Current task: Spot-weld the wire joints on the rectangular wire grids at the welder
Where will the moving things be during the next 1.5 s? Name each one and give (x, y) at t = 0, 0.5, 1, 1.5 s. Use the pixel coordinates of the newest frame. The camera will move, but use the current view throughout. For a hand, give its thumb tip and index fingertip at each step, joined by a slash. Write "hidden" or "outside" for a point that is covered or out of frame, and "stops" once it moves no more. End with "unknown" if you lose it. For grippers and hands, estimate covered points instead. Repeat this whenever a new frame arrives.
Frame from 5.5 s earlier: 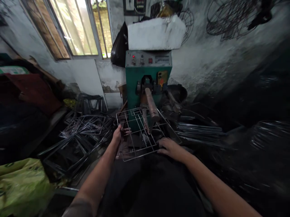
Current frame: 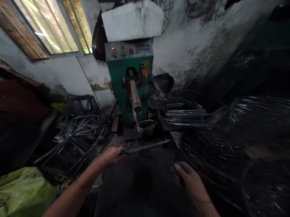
rectangular wire grid: (144, 148) (138, 142) (135, 137) (131, 137)
left hand: (123, 156)/(123, 153) (120, 152)/(120, 151) (119, 148)/(118, 148) (116, 147)/(115, 148)

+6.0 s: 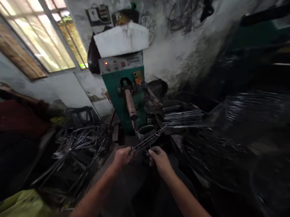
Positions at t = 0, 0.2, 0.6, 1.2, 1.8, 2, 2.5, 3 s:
rectangular wire grid: (148, 142) (147, 140) (147, 137) (147, 133) (145, 131) (144, 129) (143, 129) (146, 129)
left hand: (133, 151)/(131, 154) (133, 152)/(131, 155) (133, 149)/(131, 153) (134, 145)/(132, 149) (133, 141)/(131, 146) (133, 140)/(131, 145) (133, 139)/(131, 145) (134, 138)/(133, 143)
right hand: (151, 150)/(152, 152) (140, 145)/(142, 146) (138, 144)/(141, 144) (139, 139)/(142, 140) (138, 136)/(141, 136) stops

